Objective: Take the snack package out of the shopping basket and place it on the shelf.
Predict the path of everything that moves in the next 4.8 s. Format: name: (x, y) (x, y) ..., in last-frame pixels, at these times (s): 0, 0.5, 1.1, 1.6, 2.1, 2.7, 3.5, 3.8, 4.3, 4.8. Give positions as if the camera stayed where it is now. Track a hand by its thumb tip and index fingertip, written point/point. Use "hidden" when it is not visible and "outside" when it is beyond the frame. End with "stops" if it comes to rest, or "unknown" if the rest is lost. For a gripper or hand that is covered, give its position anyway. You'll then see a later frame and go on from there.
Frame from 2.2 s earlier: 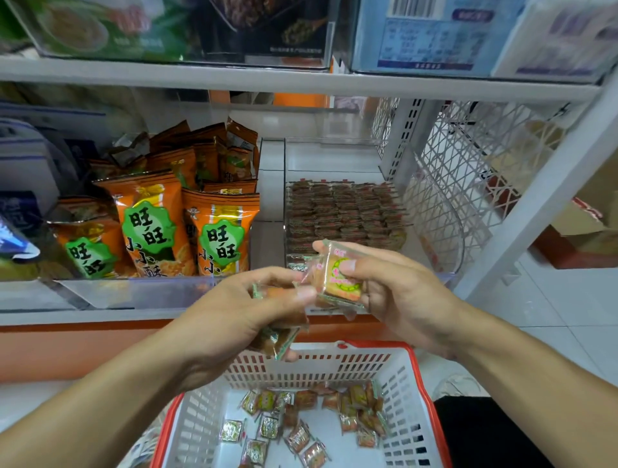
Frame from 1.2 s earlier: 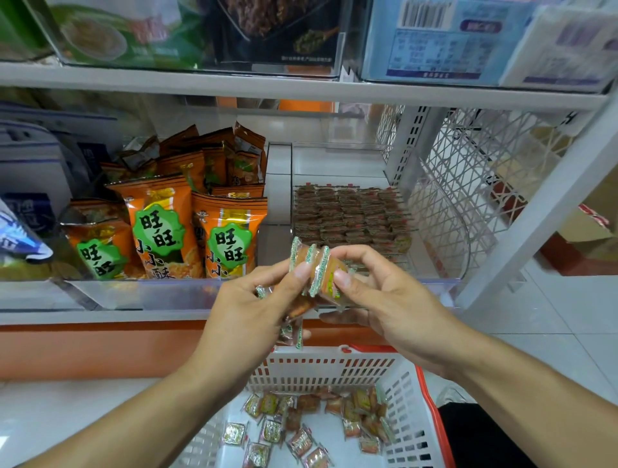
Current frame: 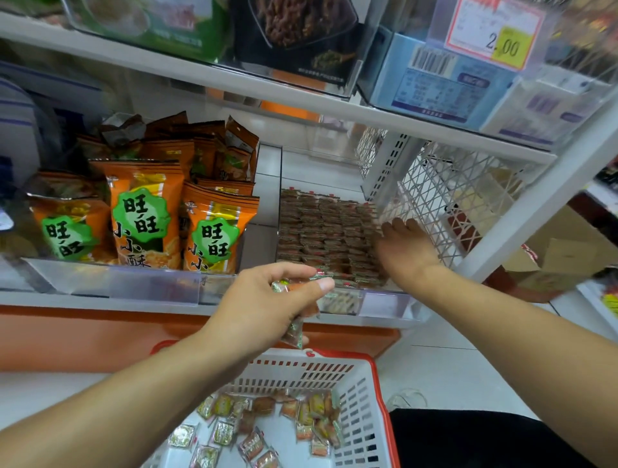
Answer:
bunch of small wrapped snacks: (292, 309) (294, 301) (308, 293) (312, 291) (307, 292) (303, 310) (303, 315) (370, 260) (391, 257) hidden
left hand: (333, 281)/(323, 274) (277, 273)/(310, 254) (286, 303)/(307, 256) (311, 314)/(308, 248) (313, 315)/(314, 259) (306, 278)/(314, 263) (291, 261)/(322, 297) (325, 273)/(319, 271) (332, 343)/(325, 269) (329, 350)/(328, 281)
right hand: (389, 250)/(384, 243) (346, 243)/(345, 227) (345, 262)/(318, 268) (345, 276)/(328, 268) (343, 287)/(337, 278) (311, 303)/(283, 299) (290, 340)/(295, 265) (363, 282)/(364, 239) (400, 268)/(382, 257) (400, 276)/(393, 257)

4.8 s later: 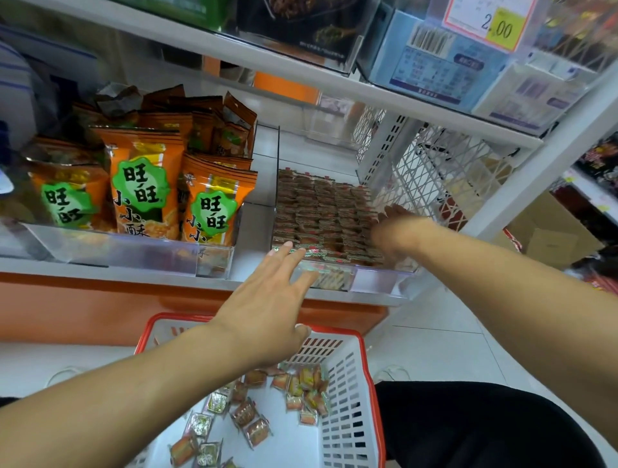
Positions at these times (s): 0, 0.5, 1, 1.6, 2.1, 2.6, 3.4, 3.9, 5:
small wrapped snack packet: hidden hidden hidden hidden (273, 383) (304, 315) (352, 225) (388, 251) hidden
bunch of small wrapped snacks: hidden hidden (223, 394) (232, 388) (247, 400) (271, 321) (307, 249) (318, 254) (314, 252)
left hand: (321, 320)/(322, 256) (278, 337)/(278, 299) (225, 412)/(216, 382) (243, 401)/(230, 382) (246, 413)/(248, 408) (286, 311)/(300, 317) (328, 264)/(316, 243) (326, 264)/(315, 244) (330, 257)/(315, 244)
right hand: (390, 255)/(384, 238) (319, 388)/(293, 391) (294, 404)/(297, 369) (279, 402)/(281, 373) (262, 404)/(261, 384) (304, 332)/(282, 294) (349, 234)/(321, 230) (393, 253)/(376, 242) (350, 225)/(342, 230)

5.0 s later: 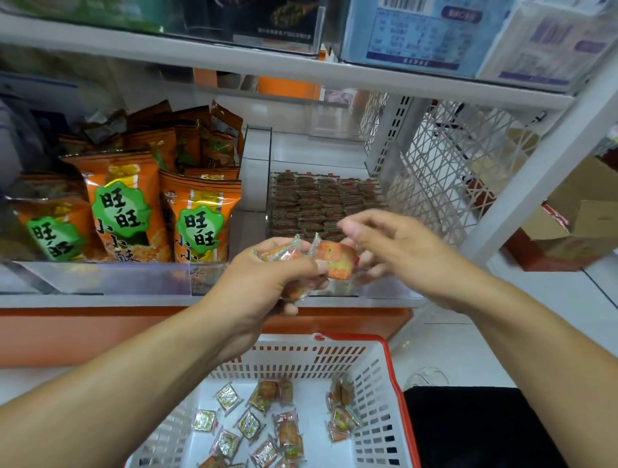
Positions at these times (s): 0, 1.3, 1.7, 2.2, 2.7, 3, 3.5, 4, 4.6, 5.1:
bunch of small wrapped snacks: (311, 261) (306, 274) (289, 267) (291, 274) (300, 281) (298, 289) (300, 268) (294, 172) (286, 172) (287, 171)
left hand: (326, 265)/(313, 251) (302, 245)/(331, 268) (302, 268)/(292, 243) (256, 226)/(287, 241) (292, 257)/(306, 234) (289, 229)/(317, 249) (275, 207)/(331, 248) (308, 240)/(276, 173) (315, 253)/(282, 187) (312, 260)/(280, 192)
right hand: (343, 228)/(339, 234) (322, 288)/(323, 256) (329, 259)/(327, 227) (320, 298)/(312, 244) (309, 289)/(291, 257) (301, 313)/(284, 264) (289, 294)/(279, 235) (292, 181)/(295, 158) (290, 174)/(288, 154) (292, 171)/(294, 150)

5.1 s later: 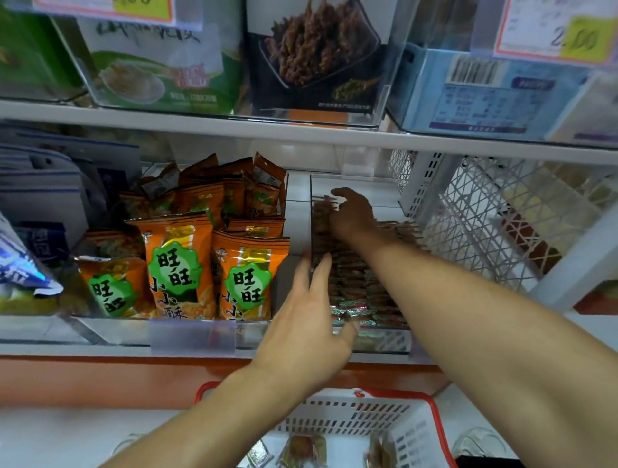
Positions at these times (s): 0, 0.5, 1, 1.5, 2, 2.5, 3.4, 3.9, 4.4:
small stack of wrapped snacks: hidden hidden outside outside outside (315, 424) (358, 330) (331, 327) (356, 320)
bunch of small wrapped snacks: hidden hidden outside outside outside (290, 452) (314, 346) (289, 337) (301, 344)
left hand: (360, 318)/(326, 245) (337, 347)/(330, 314) outside outside outside (309, 447)/(328, 449) (378, 373)/(384, 342) (348, 378)/(349, 338) (337, 351)/(336, 320)
right hand: (330, 216)/(332, 195) (354, 226)/(342, 214) outside outside outside (318, 441)/(304, 418) (341, 360)/(345, 320) (359, 343)/(335, 315) (360, 340)/(357, 289)

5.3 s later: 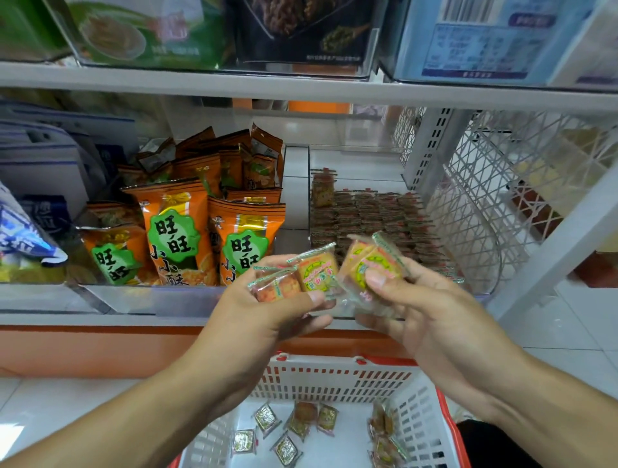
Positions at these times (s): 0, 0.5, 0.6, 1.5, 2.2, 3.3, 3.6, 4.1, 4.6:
small stack of wrapped snacks: (369, 270) (342, 296) (342, 298) (359, 250) (330, 188) (323, 202) stops
bunch of small wrapped snacks: (295, 282) (287, 296) (287, 297) (308, 303) (307, 261) (307, 274) (318, 264) (329, 268) (326, 300)
left hand: (322, 301)/(310, 264) (316, 316)/(320, 285) (316, 311)/(323, 282) (325, 257)/(333, 260) (342, 252)/(315, 232) (278, 247)/(318, 244) (299, 254)/(290, 241) (302, 278)/(296, 231) (314, 243)/(369, 280)
right hand: (367, 283)/(351, 259) (346, 316)/(323, 286) (344, 326)/(325, 289) (341, 282)/(348, 229) (337, 203)/(338, 170) (317, 298)/(311, 258) (353, 269)/(350, 237) (351, 287)/(346, 251) (338, 306)/(345, 256)

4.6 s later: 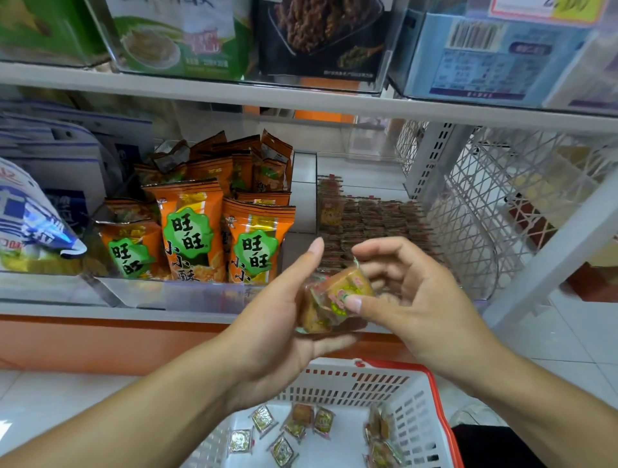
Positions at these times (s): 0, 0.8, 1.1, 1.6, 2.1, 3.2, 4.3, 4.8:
bunch of small wrapped snacks: (333, 298) (341, 281) (356, 230) (333, 223) stops
bunch of small wrapped snacks: hidden hidden hidden hidden outside outside outside (319, 432)
left hand: (324, 244)/(373, 281) (317, 233)/(354, 281) (343, 274)/(303, 225) (347, 279)/(316, 243) (323, 331)/(307, 334) outside outside (301, 424)/(319, 430)
right hand: (345, 304)/(352, 256) (346, 291)/(341, 266) (350, 232)/(352, 209) (340, 231)/(331, 202) (351, 231)/(333, 221) outside outside (323, 409)/(307, 377)

